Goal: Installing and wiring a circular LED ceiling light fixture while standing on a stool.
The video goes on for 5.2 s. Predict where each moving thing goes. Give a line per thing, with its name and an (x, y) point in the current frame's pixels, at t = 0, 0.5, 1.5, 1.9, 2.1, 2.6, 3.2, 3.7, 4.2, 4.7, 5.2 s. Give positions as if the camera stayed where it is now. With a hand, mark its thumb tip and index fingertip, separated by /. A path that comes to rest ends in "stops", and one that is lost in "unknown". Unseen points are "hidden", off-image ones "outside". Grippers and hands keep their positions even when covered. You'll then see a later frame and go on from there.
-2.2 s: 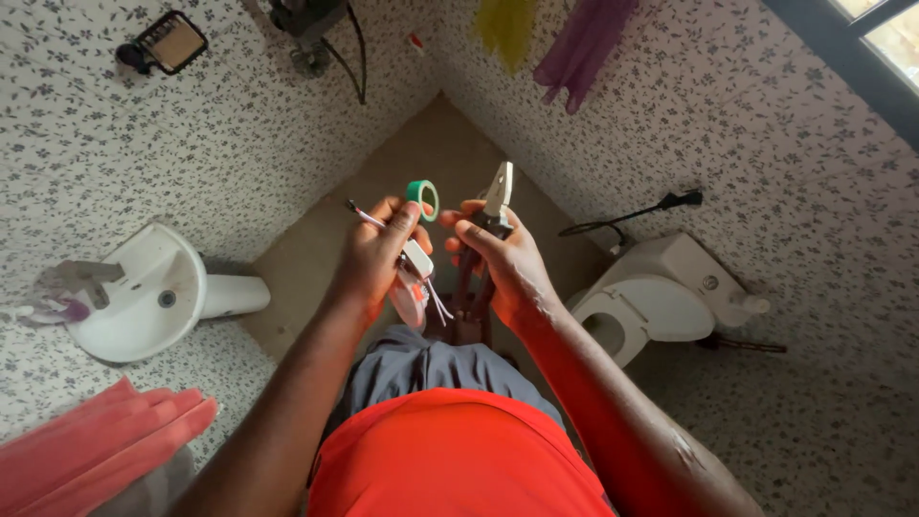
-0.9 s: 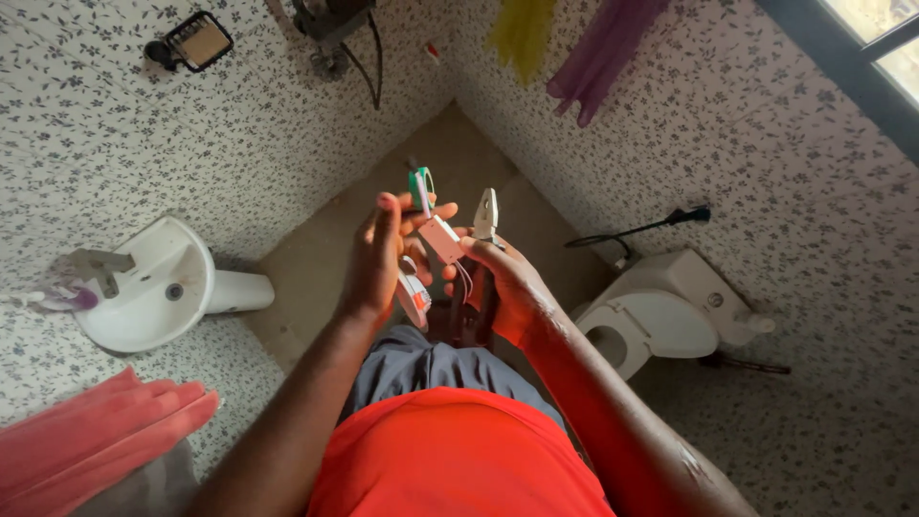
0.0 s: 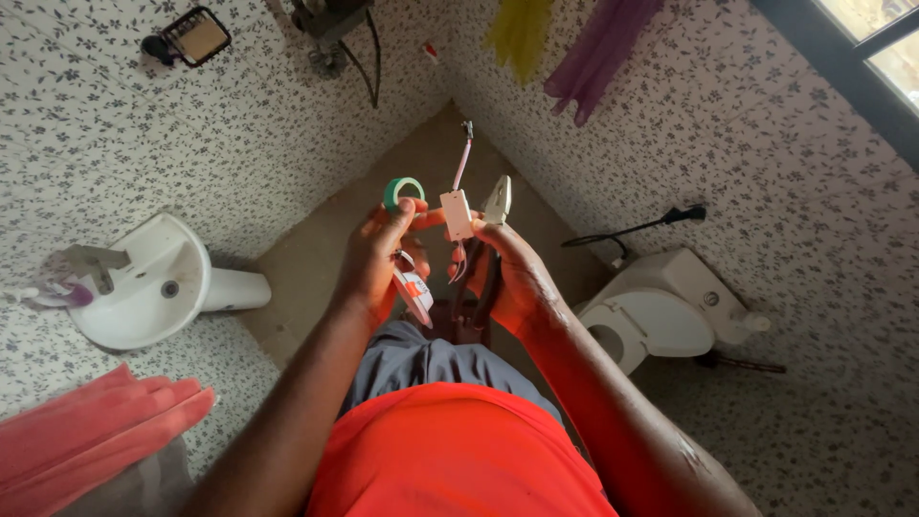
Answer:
black-handled pliers: (490, 233) (484, 232) (475, 229) (474, 229) (478, 226) (478, 220) (460, 207) (450, 197) (466, 195) (471, 197) (491, 188)
green tape roll: (405, 195) (410, 196) (412, 194) (406, 195) (405, 196) (411, 197) (393, 189) (381, 188) (399, 188) (408, 190) (431, 180)
white LED driver with short wires: (457, 214) (448, 220) (439, 220) (438, 220) (438, 219) (443, 218) (425, 202) (414, 197) (432, 200) (439, 204) (461, 197)
small round white LED downlight: (414, 294) (415, 297) (415, 297) (416, 297) (419, 297) (426, 294) (422, 276) (420, 270) (430, 275) (436, 278) (449, 269)
left hand: (404, 202)/(420, 207) (412, 207)/(425, 210) (424, 216)/(434, 207) (420, 216)/(426, 205) (420, 217)/(424, 208) (426, 218)/(431, 210) (411, 203)/(416, 197) (400, 199)/(404, 196) (416, 204)/(421, 199) (424, 205)/(425, 198) (446, 197)/(448, 191)
right hand: (481, 225)/(460, 226) (474, 228)/(452, 215) (459, 228)/(444, 217) (463, 224)/(444, 217) (469, 233)/(456, 220) (473, 223)/(460, 218) (462, 219)/(447, 217) (450, 208)/(440, 204) (463, 213)/(460, 209) (466, 213)/(459, 207) (485, 205)/(479, 194)

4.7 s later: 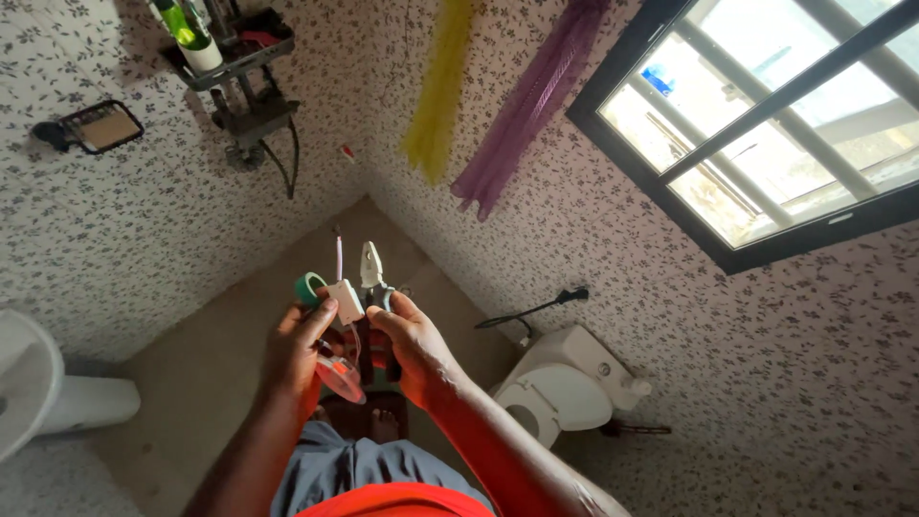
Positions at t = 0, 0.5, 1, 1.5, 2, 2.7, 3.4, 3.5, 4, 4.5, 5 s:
black-handled pliers: (376, 294) (402, 283) (444, 272) (547, 208) (567, 80) (634, 84) (567, 115) (570, 117) (607, 142) (610, 152) (602, 137)
green tape roll: (312, 289) (336, 278) (380, 258) (475, 179) (509, 127) (510, 118) (481, 165) (471, 171) (435, 204) (456, 204) (471, 181)
white LED driver with short wires: (345, 302) (366, 294) (404, 281) (497, 201) (533, 148) (531, 140) (500, 189) (489, 195) (450, 229) (472, 229) (489, 203)
small round white LED downlight: (340, 379) (354, 368) (374, 342) (467, 254) (503, 201) (499, 193) (464, 236) (452, 243) (414, 273) (433, 275) (457, 248)
black-framed sliding window panel: (707, 75) (707, 75) (707, 75) (707, 75) (671, 54) (730, 101) (744, 142) stops
left hand: (328, 304)/(330, 296) (352, 295)/(354, 288) (390, 281)/(392, 273) (488, 197)/(489, 190) (521, 141)/(521, 136) (521, 135)/(522, 128) (491, 183)/(494, 178) (480, 190)/(482, 184) (441, 224)/(443, 219) (462, 223)/(464, 218) (481, 199)/(481, 192)
right hand: (371, 310)/(364, 304) (390, 302)/(384, 291) (427, 294)/(425, 283) (525, 218)/(545, 206) (555, 99)/(576, 80) (649, 101)/(650, 95) (576, 122)/(567, 122) (579, 128)/(565, 119) (615, 158)/(611, 143) (614, 163)/(615, 148) (522, 188)/(519, 183)

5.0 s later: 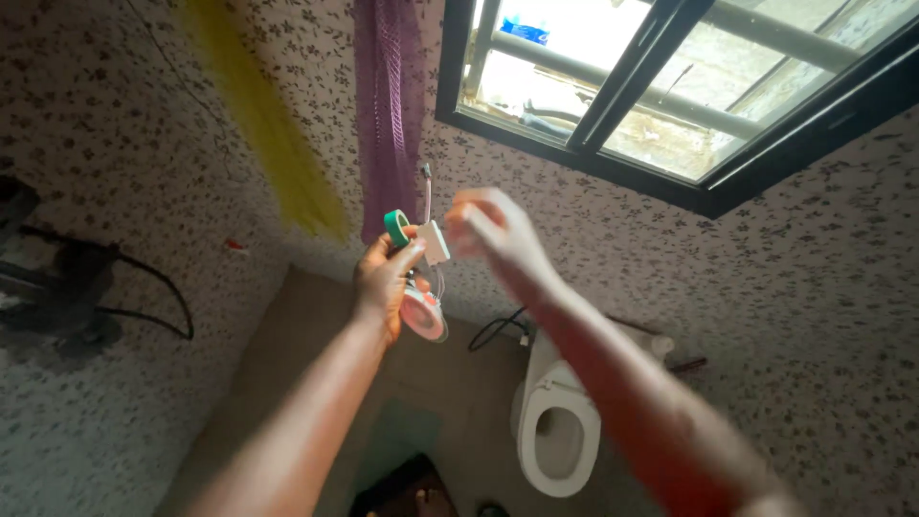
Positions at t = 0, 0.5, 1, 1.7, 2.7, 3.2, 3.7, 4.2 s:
green tape roll: (398, 227) (394, 236) (383, 245) (386, 247) (365, 332) (368, 338) (366, 323) (380, 283)
white LED driver with short wires: (432, 241) (432, 246) (421, 250) (421, 267) (396, 355) (400, 362) (398, 349) (401, 313)
small round white LED downlight: (422, 313) (437, 314) (448, 318) (479, 229) (517, 80) (504, 94) (491, 86) (491, 86)
left hand: (421, 243)/(416, 233) (419, 245)/(413, 239) (406, 251)/(398, 245) (405, 263)/(404, 253) (381, 352)/(383, 341) (385, 358)/(388, 346) (381, 343)/(390, 331) (386, 309)/(399, 290)
right hand: (463, 210)/(456, 202) (452, 312)/(456, 282) (460, 326)/(454, 304) (503, 232)/(482, 225) (531, 88)/(523, 57) (518, 112)/(511, 91) (516, 127)/(519, 99) (549, 105)/(551, 93)

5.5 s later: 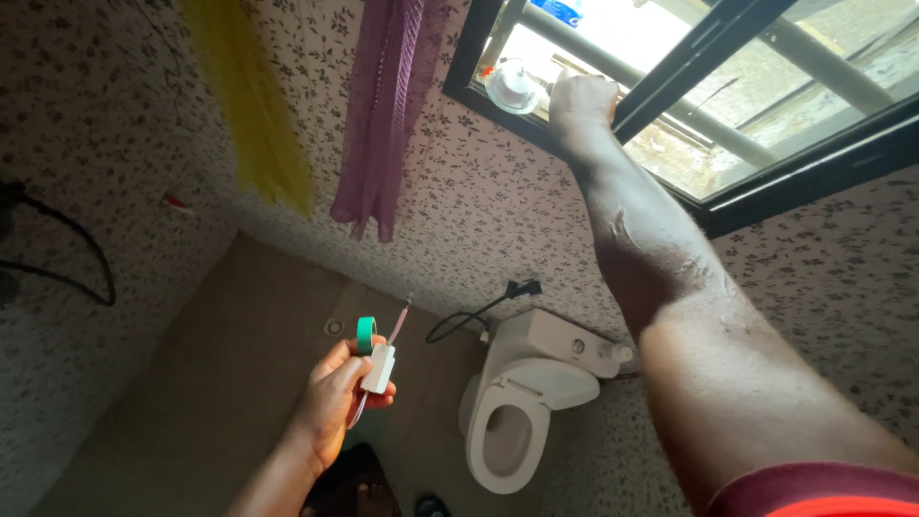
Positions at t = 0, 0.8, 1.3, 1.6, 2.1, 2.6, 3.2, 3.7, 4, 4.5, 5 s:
black-handled pliers: (554, 86) (539, 73) (472, 145) (496, 138) (516, 84) (521, 89) (465, 225) (500, 260) (517, 232) (551, 149) (561, 127)
green tape roll: (366, 335) (343, 345) (385, 294) (370, 331) (342, 380) (331, 384) (369, 228) (438, 230) (470, 202) (514, 81) (554, 75)
white LED driver with short wires: (379, 368) (364, 380) (387, 328) (371, 364) (348, 410) (343, 416) (394, 252) (449, 252) (475, 210) (514, 130) (542, 102)
left hand: (366, 359)/(381, 346) (350, 373)/(365, 356) (374, 322)/(390, 307) (360, 357)/(376, 341) (335, 403)/(351, 386) (330, 404)/(344, 393) (383, 255)/(381, 239) (408, 247)/(420, 245) (430, 214)/(430, 211) (478, 76)/(477, 78) (491, 99)/(499, 79)
right hand: (566, 102)/(569, 104) (552, 85)/(552, 72) (477, 135)/(475, 123) (506, 132)/(503, 125) (526, 85)/(525, 83) (535, 94)/(538, 78) (437, 230)/(435, 222) (460, 258)/(464, 251) (480, 224)/(482, 220) (511, 147)/(516, 144) (538, 105)/(542, 104)

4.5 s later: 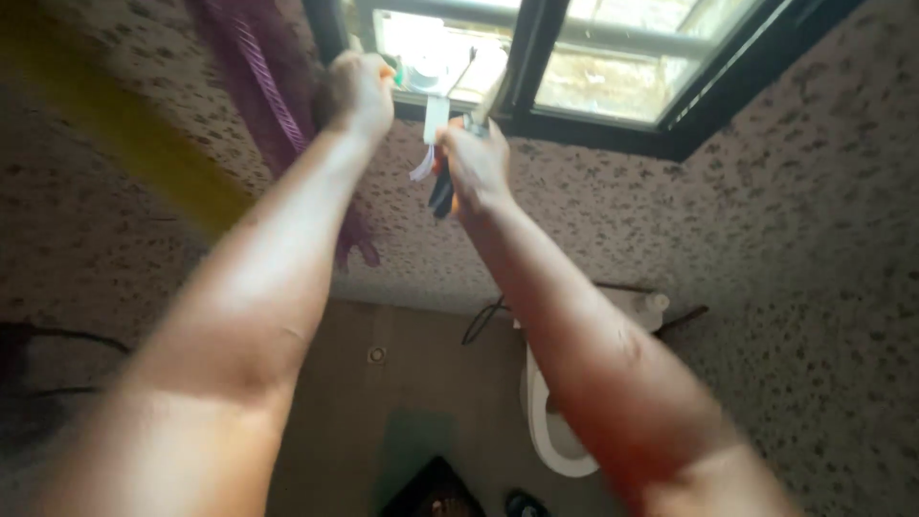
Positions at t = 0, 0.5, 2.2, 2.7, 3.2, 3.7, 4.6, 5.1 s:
black-handled pliers: (472, 126) (488, 97) outside outside outside (562, 73) (546, 99) (638, 141)
green tape roll: (396, 73) (427, 53) (378, 63) stops
white LED driver with short wires: (437, 119) (466, 77) hidden hidden hidden hidden hidden hidden
black-framed sliding window panel: (639, 55) (639, 55) outside outside outside outside (450, 9) (448, 9)
left hand: (391, 77)/(392, 79) (411, 95)/(409, 72) unknown
right hand: (440, 138)/(444, 133) (462, 82)/(469, 79) outside outside outside (544, 61)/(552, 50) (521, 108)/(536, 75) (616, 144)/(640, 118)

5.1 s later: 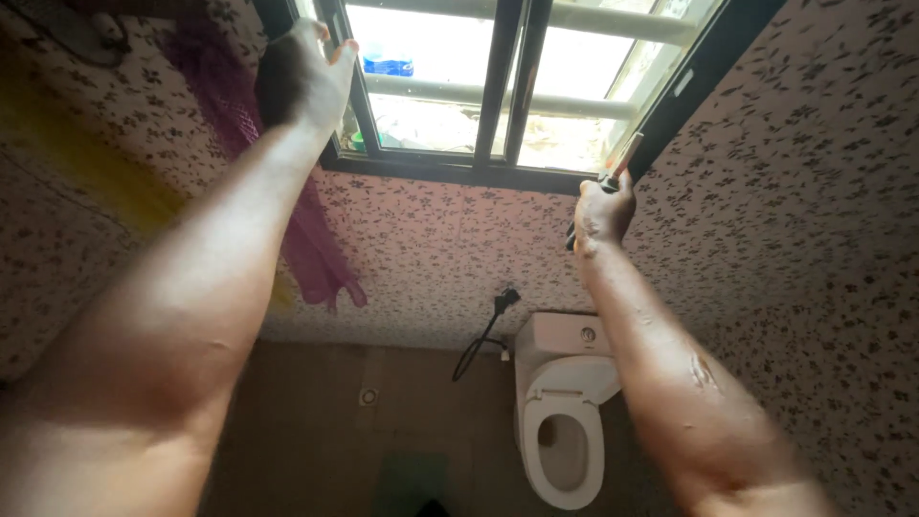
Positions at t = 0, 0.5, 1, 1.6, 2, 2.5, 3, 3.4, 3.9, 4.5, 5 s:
black-handled pliers: (610, 181) (611, 185) (608, 183) (451, 248) (336, 147) hidden hidden hidden hidden hidden hidden
left hand: (348, 47)/(321, 34) (345, 35)/(327, 30) (321, 23)/(312, 52) (415, 235)/(413, 223) (326, 160)/(319, 144) unknown
right hand: (590, 184)/(610, 160) (591, 186)/(606, 165) (586, 187)/(605, 163) (427, 259)/(434, 228) (373, 190)/(358, 160) unknown

